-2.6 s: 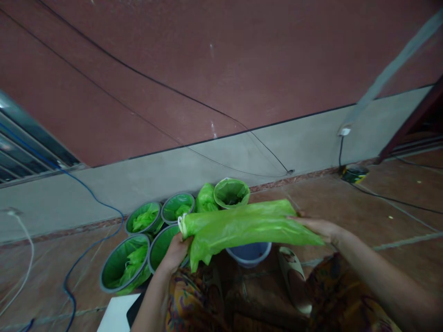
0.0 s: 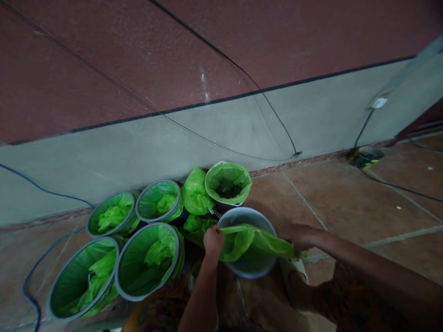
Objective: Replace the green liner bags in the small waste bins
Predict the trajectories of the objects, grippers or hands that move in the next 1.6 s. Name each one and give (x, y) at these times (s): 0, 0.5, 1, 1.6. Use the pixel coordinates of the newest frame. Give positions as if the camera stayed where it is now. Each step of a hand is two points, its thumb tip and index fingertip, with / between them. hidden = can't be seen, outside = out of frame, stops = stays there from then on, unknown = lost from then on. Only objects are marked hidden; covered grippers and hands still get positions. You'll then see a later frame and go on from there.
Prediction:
green plastic liner bag: (253, 241) (250, 242) (254, 251) (255, 251)
right hand: (291, 249)/(288, 245) (245, 221)/(244, 225) unknown

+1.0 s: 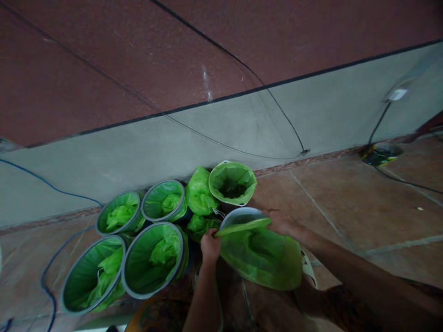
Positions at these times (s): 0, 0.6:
left hand: (216, 238)/(218, 230) (228, 231)/(227, 230)

